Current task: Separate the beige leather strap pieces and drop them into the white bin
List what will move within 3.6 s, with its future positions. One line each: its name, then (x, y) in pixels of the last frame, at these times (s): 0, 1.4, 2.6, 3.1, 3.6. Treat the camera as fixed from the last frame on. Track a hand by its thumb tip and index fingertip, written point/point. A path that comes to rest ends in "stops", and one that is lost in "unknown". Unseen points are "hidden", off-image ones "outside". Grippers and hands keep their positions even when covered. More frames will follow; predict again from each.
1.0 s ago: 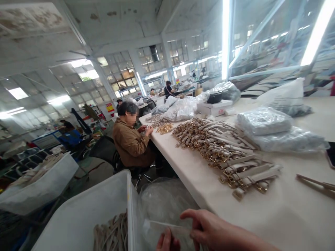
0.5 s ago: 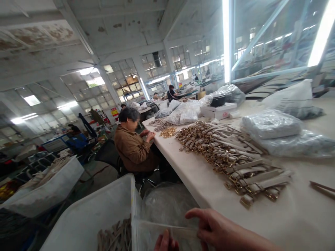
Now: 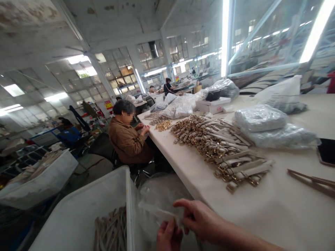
beige leather strap in clear sleeve: (166, 215) (174, 225) outside outside outside
right hand: (186, 218)/(171, 202) outside/(173, 233) outside (183, 189)/(180, 190) (179, 197)/(176, 199)

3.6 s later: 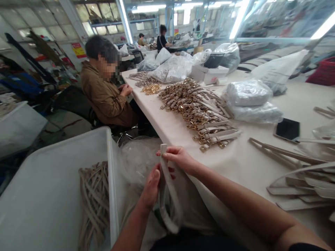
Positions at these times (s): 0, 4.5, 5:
bunch of beige leather straps: hidden (222, 164) (192, 190)
right hand: (163, 154)/(159, 156) (228, 170)/(231, 172) (191, 200)/(194, 197)

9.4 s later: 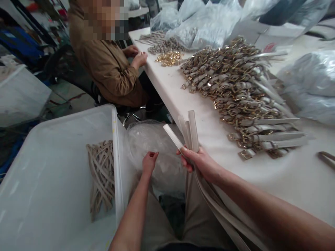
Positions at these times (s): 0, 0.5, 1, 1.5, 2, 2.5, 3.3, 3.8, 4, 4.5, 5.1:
bunch of beige leather straps: (207, 187) (195, 153) (210, 185) (212, 198) (217, 223) (217, 212) (220, 211) (218, 209) (219, 207) (214, 209) (214, 207)
beige leather strap: (188, 159) (185, 152) (187, 152) (181, 165) (179, 177) (182, 170) (181, 164) (180, 165) (181, 161) (175, 173) (177, 172)
clear plastic sleeve: hidden hidden hidden (153, 166) (179, 198) (172, 202) (176, 200) (179, 202) (160, 181) (131, 165) (132, 167)
right hand: (181, 149)/(178, 157) (182, 146)/(177, 155) (181, 146)/(178, 153) (173, 163)/(174, 170) (170, 173)/(166, 177) (169, 164)/(168, 168) (168, 161)/(168, 163) (166, 162)/(167, 165) (170, 156)/(169, 160) (167, 175)/(171, 182) (169, 173)/(174, 180)

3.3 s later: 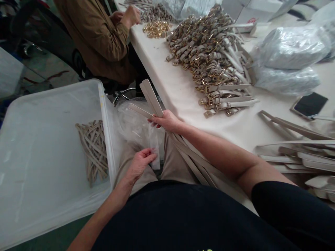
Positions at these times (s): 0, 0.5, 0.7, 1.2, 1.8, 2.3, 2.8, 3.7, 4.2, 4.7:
bunch of beige leather straps: (184, 150) (183, 149) (184, 147) (179, 147) (181, 147) (182, 149) (173, 147) (160, 160) (162, 159) (164, 159)
beige leather strap: (160, 121) (159, 122) (160, 119) (154, 127) (156, 128) (157, 130) (144, 133) (126, 156) (128, 152) (129, 153)
clear plastic sleeve: (154, 146) (156, 148) (142, 134) (117, 123) (118, 124) (119, 124) (75, 129) (63, 165) (95, 158) (101, 154)
left hand: (158, 155)/(158, 151) (161, 161)/(160, 164) (150, 144)/(147, 149) (122, 123)/(124, 127) (127, 124)/(128, 128) (130, 124)/(130, 128) (99, 131)/(100, 132) (111, 160)/(114, 159) (119, 155)/(122, 153) (118, 154)/(120, 153)
right hand: (149, 119)/(149, 121) (148, 120)/(148, 122) (151, 115)/(150, 119) (147, 128)/(151, 134) (150, 128)/(154, 134) (150, 130)/(154, 134) (139, 132)/(147, 141) (124, 159)/(124, 154) (130, 153)/(127, 149) (131, 154)/(128, 151)

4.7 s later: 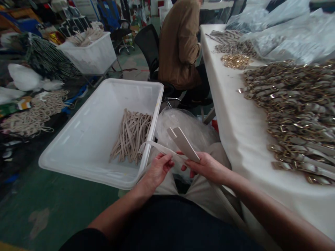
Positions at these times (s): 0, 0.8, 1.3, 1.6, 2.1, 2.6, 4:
bunch of beige leather straps: (217, 187) (216, 186) (218, 189) (224, 178) (222, 173) (215, 179) (231, 152)
beige leather strap: (179, 159) (188, 160) (173, 191) (176, 195) (199, 200) (200, 198) (164, 172)
clear plastic sleeve: (156, 146) (171, 149) (148, 162) (160, 170) (189, 186) (192, 192) (167, 173)
left hand: (172, 155)/(169, 154) (187, 163)/(180, 161) (121, 125)/(124, 128) (158, 129)/(156, 129) (196, 157)/(196, 154) (209, 164)/(201, 163) (156, 160)/(159, 162)
right hand: (183, 162)/(176, 156) (187, 163)/(181, 160) (213, 202)/(202, 199) (199, 156)/(197, 154) (205, 137)/(205, 138) (203, 135)/(207, 141) (229, 120)/(227, 131)

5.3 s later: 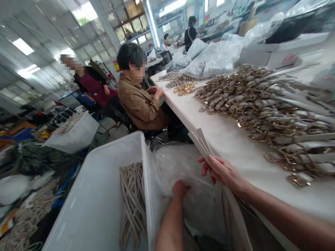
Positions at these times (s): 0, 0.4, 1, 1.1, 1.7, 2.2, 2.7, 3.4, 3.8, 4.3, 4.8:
bunch of beige leather straps: (226, 192) (228, 198) (239, 216) (238, 218) (248, 236) (235, 218) (235, 216) (240, 220) (235, 215) (233, 212) (234, 215)
clear plastic sleeve: hidden hidden (176, 185) (170, 190) (188, 193) (199, 191) (200, 195) (199, 196) (198, 190) (203, 192) (204, 198)
left hand: (192, 185)/(190, 189) (193, 188)/(189, 190) (175, 186)/(176, 189) (174, 193)/(174, 193) (192, 199)/(191, 208) (215, 204)/(208, 198) (215, 216)/(216, 213) (212, 217)/(210, 214) (187, 188)/(201, 195) (222, 215)/(218, 208) (217, 214)/(215, 211)
right hand: (206, 155)/(198, 162) (202, 156)/(197, 162) (195, 166)/(196, 171) (193, 173)/(194, 175) (191, 199)/(195, 196) (193, 179)/(195, 181) (192, 178)/(194, 180) (193, 176)/(195, 178) (193, 177)/(196, 179) (193, 177)/(196, 179) (196, 176)/(199, 179)

